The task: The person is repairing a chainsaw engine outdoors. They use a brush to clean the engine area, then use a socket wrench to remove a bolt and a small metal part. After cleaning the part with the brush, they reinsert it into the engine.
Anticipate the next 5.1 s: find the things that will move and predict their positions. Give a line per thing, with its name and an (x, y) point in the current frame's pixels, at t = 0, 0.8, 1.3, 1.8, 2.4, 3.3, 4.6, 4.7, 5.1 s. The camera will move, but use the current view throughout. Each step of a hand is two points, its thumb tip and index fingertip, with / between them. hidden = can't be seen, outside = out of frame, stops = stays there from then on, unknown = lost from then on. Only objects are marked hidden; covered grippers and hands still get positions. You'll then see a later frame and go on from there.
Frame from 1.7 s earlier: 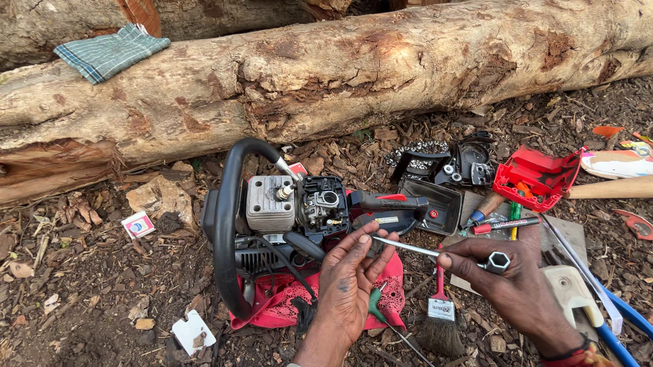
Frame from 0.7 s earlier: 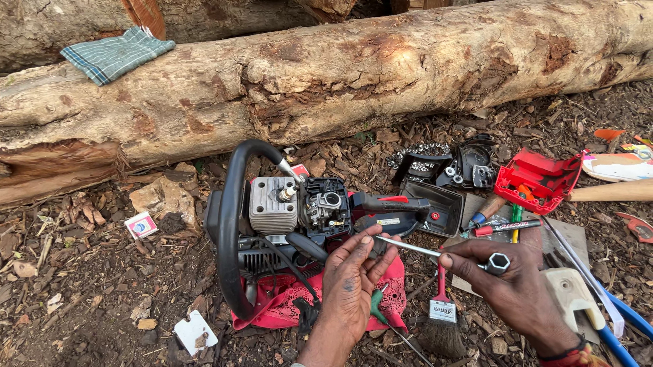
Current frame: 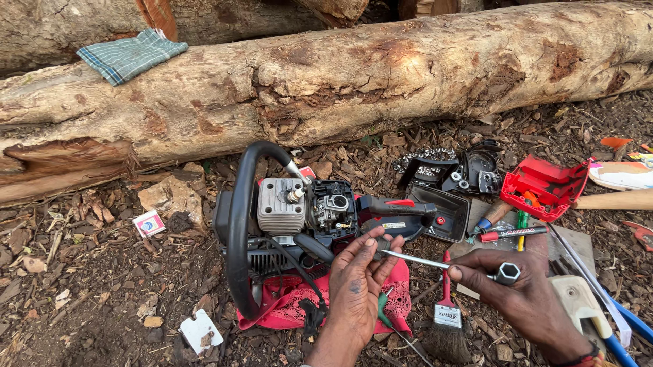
silver T-shaped socket wrench: (448, 266) (449, 265) (446, 260) (445, 261) (446, 272) (442, 270) (421, 279) (420, 279) (428, 260)
right hand: (453, 271)/(452, 271) (452, 271)/(452, 270) (450, 269)/(452, 268) (453, 273)/(450, 268) (447, 281)/(444, 274) (451, 285)/(450, 274) (429, 296)/(429, 283) (426, 294)/(426, 282) (428, 272)/(431, 256)

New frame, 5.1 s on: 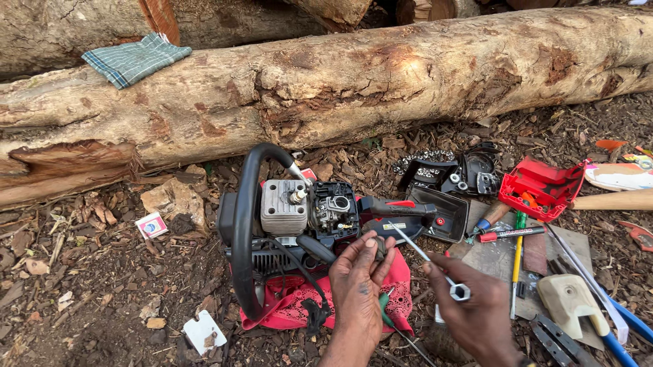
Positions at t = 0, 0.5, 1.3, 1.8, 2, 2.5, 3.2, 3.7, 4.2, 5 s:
silver T-shaped socket wrench: (428, 260) (430, 270) (446, 265) (443, 265) (441, 265) (449, 262) stops
right hand: (429, 271)/(431, 256) (434, 280)/(436, 270) (452, 267)/(451, 271) (449, 268)/(447, 273) (446, 268)/(446, 274) (457, 266)/(458, 273) (454, 267)/(453, 273) (449, 268)/(447, 274) (452, 268)/(451, 272) (453, 267)/(453, 274)

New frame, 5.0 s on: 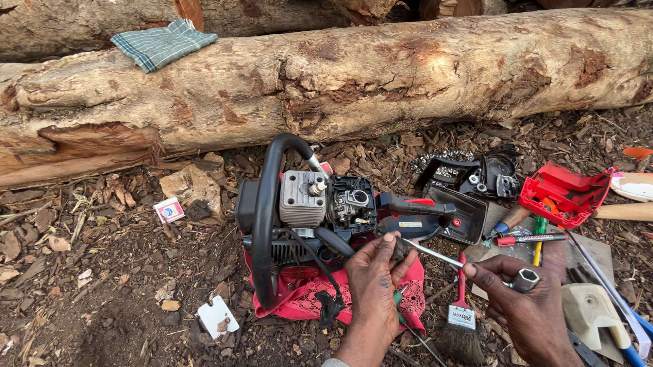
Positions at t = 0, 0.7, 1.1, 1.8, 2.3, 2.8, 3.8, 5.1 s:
silver T-shaped socket wrench: (464, 266) (481, 252) (467, 264) (457, 267) (451, 271) (447, 271) stops
small dark metal engine part: (399, 249) (403, 249) (394, 243) (398, 246) (399, 241) (391, 239) (388, 239) (397, 243)
left hand: (389, 236)/(399, 239) (399, 243)/(400, 229) (383, 235)/(400, 225) (383, 227)/(408, 231) (383, 228)/(402, 224) (371, 224)/(396, 220) (378, 231)/(380, 223) (381, 232)/(390, 226)
right hand: (471, 269)/(470, 276) (496, 260)/(491, 264) (476, 271)/(471, 269) (461, 278)/(459, 274) (453, 273)/(450, 275) (453, 280)/(449, 277) (453, 285)/(455, 277) (445, 281)/(446, 274)

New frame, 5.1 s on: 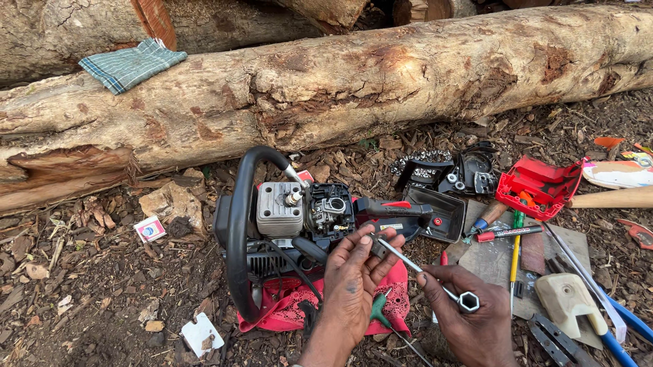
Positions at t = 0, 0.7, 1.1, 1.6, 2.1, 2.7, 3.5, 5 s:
small dark metal engine part: (377, 246) (368, 244) (372, 241) (358, 235) (360, 237) (364, 235) (363, 237) (371, 234)
left hand: (361, 236)/(370, 230) (359, 231)/(370, 226) (359, 231)/(369, 226) (343, 227)/(355, 222) (347, 227)/(355, 225) (355, 228)/(355, 224) (354, 228)/(355, 223) (363, 228)/(352, 236)

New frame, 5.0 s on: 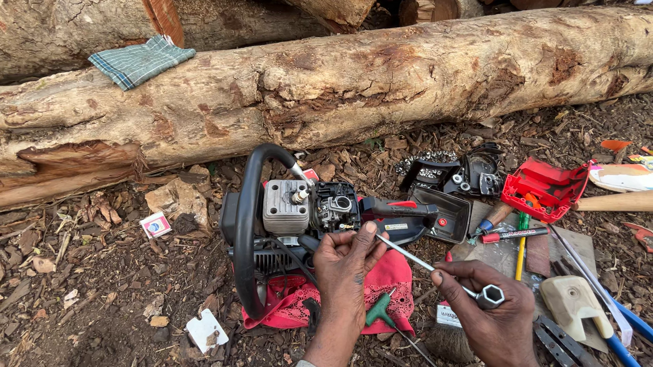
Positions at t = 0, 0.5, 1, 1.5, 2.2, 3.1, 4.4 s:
silver T-shaped socket wrench: (435, 270) (423, 275) (422, 273) (421, 275) (419, 282) (414, 292) (424, 270)
small dark metal engine part: (377, 233) (371, 235) (368, 240) (365, 239) (368, 245) (363, 249) (366, 239)
left hand: (369, 227)/(357, 235) (363, 229)/(352, 237) (362, 229)/(353, 238) (358, 229)/(363, 229) (361, 232)/(367, 238) (361, 234)/(364, 238) (351, 231)/(367, 224)
right hand: (441, 279)/(442, 268) (426, 282)/(423, 277) (424, 280)/(424, 271) (426, 285)/(424, 276) (421, 294)/(424, 279) (421, 300)/(426, 291) (431, 274)/(426, 271)

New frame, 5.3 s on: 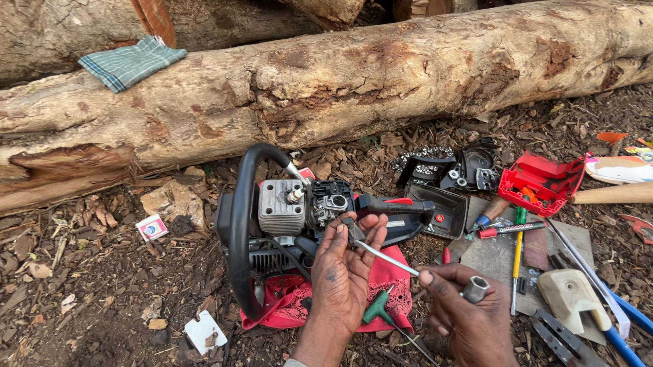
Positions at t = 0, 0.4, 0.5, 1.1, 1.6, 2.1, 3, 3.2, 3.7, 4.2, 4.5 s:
silver T-shaped socket wrench: (418, 274) (421, 268) (422, 268) (416, 270) (411, 277) (417, 272) (418, 270) (410, 275) (441, 263) (419, 273) (426, 274)
left hand: (340, 226)/(353, 217) (348, 229)/(361, 220) (349, 230)/(362, 221) (347, 232)/(356, 224) (339, 230)/(350, 221) (349, 232)/(360, 225) (351, 233)/(362, 226) (341, 231)/(351, 224) (331, 224)/(345, 220) (333, 227)/(352, 224) (335, 221)/(347, 222)
right hand: (426, 276)/(420, 273) (429, 272)/(426, 269) (430, 272)/(427, 269) (425, 273)/(421, 276) (420, 280)/(415, 279) (423, 275)/(417, 274) (424, 275)/(418, 273) (418, 278)/(412, 279) (450, 268)/(443, 266) (429, 279)/(425, 274) (438, 276)/(435, 276)

